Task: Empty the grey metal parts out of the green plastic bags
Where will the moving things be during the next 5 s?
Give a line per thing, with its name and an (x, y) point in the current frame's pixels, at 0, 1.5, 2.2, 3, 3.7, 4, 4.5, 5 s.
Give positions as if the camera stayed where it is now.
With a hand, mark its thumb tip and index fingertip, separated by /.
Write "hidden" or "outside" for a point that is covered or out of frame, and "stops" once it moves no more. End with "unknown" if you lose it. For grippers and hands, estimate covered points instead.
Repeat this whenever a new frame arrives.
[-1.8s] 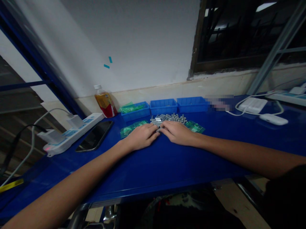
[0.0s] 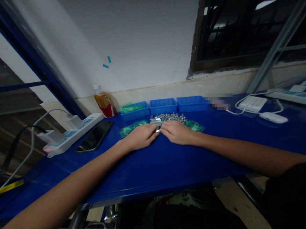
small grey metal part: (158, 130) (160, 130) (161, 130) (161, 131) (160, 126) (170, 106) hidden hidden
left hand: (159, 134)/(156, 134) (160, 136)/(157, 135) (160, 134)/(157, 134) (162, 134)/(159, 134) (158, 129)/(156, 131) (157, 132)/(158, 125) (157, 132)/(155, 130) (156, 130)/(155, 131)
right hand: (161, 130)/(161, 133) (162, 129)/(164, 132) (163, 128)/(166, 131) (163, 128)/(165, 131) (161, 129)/(160, 127) (172, 109)/(172, 108) (174, 105)/(175, 102) (164, 130)/(159, 131)

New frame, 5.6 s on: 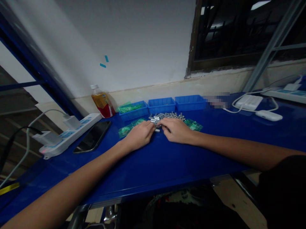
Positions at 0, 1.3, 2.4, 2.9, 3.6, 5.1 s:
right hand: (164, 129)/(159, 129) (159, 130)/(160, 130) (158, 131)/(160, 132) (159, 128)/(161, 132) (158, 129)/(161, 132) (157, 133)/(161, 133)

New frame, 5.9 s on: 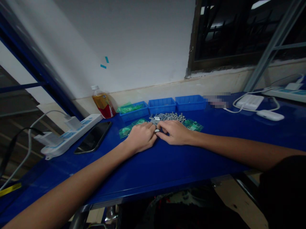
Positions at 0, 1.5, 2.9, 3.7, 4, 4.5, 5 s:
right hand: (158, 134)/(159, 131) (157, 133)/(162, 135) (157, 132)/(161, 135) (159, 130)/(163, 138) (156, 132)/(161, 136) (158, 134)/(161, 133) (158, 134)/(162, 133)

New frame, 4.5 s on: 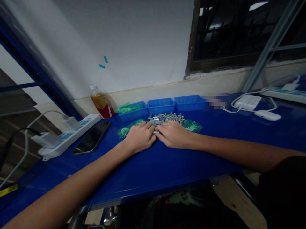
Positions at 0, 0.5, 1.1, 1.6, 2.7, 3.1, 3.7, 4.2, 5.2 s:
right hand: (157, 134)/(160, 133) (157, 134)/(161, 133) (157, 133)/(161, 135) (157, 132)/(162, 140) (157, 134)/(161, 135) (157, 131)/(163, 141) (157, 134)/(159, 132) (157, 133)/(161, 136) (156, 133)/(160, 133)

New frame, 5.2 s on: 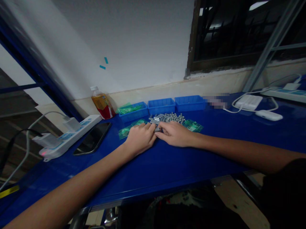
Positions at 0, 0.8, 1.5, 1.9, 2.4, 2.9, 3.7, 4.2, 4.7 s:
small grey metal part: (157, 130) (157, 131) (157, 132) (156, 130) (157, 127) (173, 103) hidden hidden hidden
left hand: (155, 133)/(152, 131) (157, 135)/(153, 133) (156, 134)/(153, 133) (156, 134)/(152, 132) (157, 133)/(153, 130) (157, 133)/(157, 128) (156, 131)/(154, 129) (155, 133)/(155, 133) (154, 134)/(153, 134)
right hand: (156, 133)/(160, 134) (157, 134)/(163, 140) (158, 130)/(164, 139) (156, 133)/(158, 131) (159, 128)/(160, 126) (173, 104)/(174, 102) (161, 135)/(160, 128) (158, 133)/(162, 133) (157, 133)/(161, 136)

